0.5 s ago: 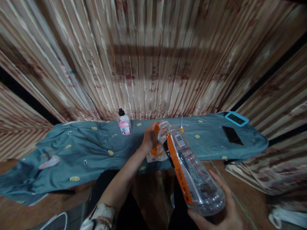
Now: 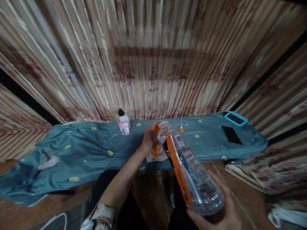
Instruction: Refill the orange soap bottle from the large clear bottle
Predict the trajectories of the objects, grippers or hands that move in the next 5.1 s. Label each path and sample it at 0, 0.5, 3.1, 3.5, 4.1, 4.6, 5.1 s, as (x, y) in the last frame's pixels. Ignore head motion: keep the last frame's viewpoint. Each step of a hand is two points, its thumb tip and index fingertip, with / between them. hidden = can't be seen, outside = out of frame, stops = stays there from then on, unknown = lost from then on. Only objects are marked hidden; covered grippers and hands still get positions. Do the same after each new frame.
right hand: (191, 197)/(207, 175) (191, 198)/(207, 175) (193, 198)/(208, 175) (193, 198)/(207, 175) (193, 198)/(207, 174) (192, 199)/(208, 174) (191, 204)/(207, 175)

